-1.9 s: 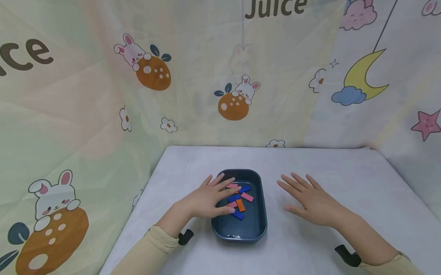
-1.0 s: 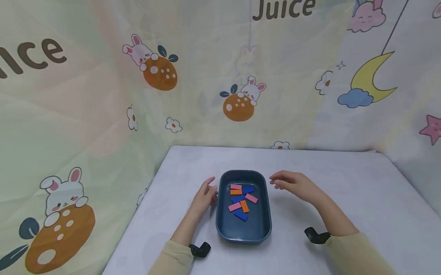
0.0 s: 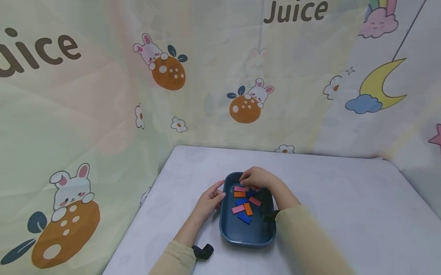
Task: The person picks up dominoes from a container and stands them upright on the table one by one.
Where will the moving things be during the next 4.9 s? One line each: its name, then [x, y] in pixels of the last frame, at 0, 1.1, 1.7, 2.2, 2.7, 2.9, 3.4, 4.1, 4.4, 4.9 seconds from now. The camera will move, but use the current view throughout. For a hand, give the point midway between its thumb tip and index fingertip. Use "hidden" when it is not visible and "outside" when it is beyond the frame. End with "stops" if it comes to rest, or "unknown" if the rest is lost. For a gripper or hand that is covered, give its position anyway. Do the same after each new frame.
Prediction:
pink domino: [240, 189] [239, 192] [238, 191] [239, 188] [255, 179] [272, 182] [293, 197] [295, 201] stops
right hand: [241, 184] [239, 193] [238, 192] [240, 191] [257, 181] [273, 184] [295, 198] [298, 202] [299, 202] [300, 197]

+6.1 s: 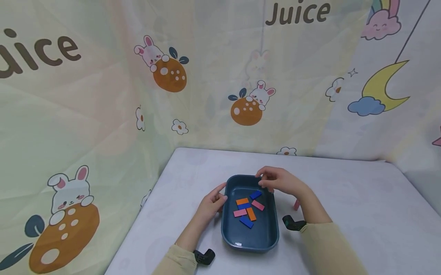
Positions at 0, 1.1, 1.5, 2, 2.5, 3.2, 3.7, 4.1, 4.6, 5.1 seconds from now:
orange domino: [243, 201] [241, 201] [240, 198] [240, 198] [238, 192] [263, 182] [297, 188] [310, 199] [312, 204] [313, 206]
right hand: [259, 182] [240, 199] [243, 199] [242, 199] [241, 194] [264, 185] [300, 191] [313, 201] [316, 206] [316, 208]

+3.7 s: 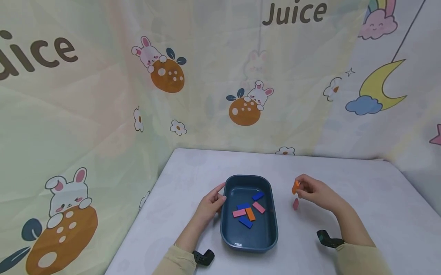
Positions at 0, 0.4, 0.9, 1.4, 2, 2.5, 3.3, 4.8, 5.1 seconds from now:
orange domino: [296, 187] [309, 198] [311, 203] stops
blue domino: [258, 196] [258, 196] [258, 196] [258, 196] [258, 196] [258, 196] [258, 196] hidden [241, 199]
right hand: [298, 190] [312, 201] [314, 205] [315, 207] [314, 207] [314, 201] [260, 185] [244, 195] [240, 195]

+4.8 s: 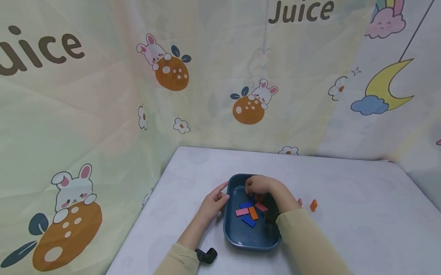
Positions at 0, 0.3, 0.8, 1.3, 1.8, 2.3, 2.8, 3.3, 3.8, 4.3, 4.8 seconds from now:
blue domino: hidden [245, 198] [246, 198] [246, 197] [245, 188] [263, 180] [294, 186] [320, 190] [330, 201] [329, 206] [329, 207]
right hand: [248, 194] [244, 194] [245, 200] [246, 199] [246, 190] [264, 184] [296, 187] [323, 192] [333, 200] [331, 205] [331, 207]

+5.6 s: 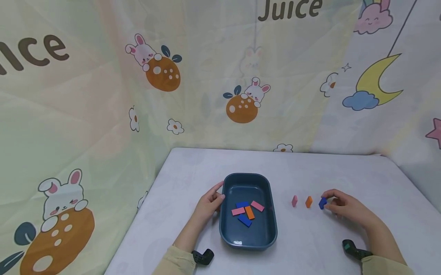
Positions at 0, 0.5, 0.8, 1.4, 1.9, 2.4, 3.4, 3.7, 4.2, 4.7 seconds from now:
pink domino: [258, 205] [258, 205] [258, 205] [258, 205] [258, 205] [253, 206] [240, 199] [240, 198] [239, 195] [235, 186]
right hand: [326, 202] [327, 193] [308, 187] [258, 185] [248, 200] [245, 204] [241, 200] [242, 200] [240, 197] [237, 188]

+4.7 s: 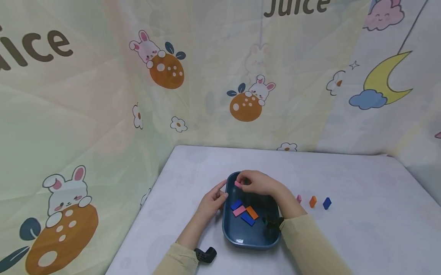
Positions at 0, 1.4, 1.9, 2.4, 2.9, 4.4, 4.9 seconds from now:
pink domino: [238, 185] [299, 182] [330, 190] [341, 202] [340, 205] stops
right hand: [240, 187] [300, 183] [333, 192] [344, 203] [343, 207] [343, 198] [315, 187]

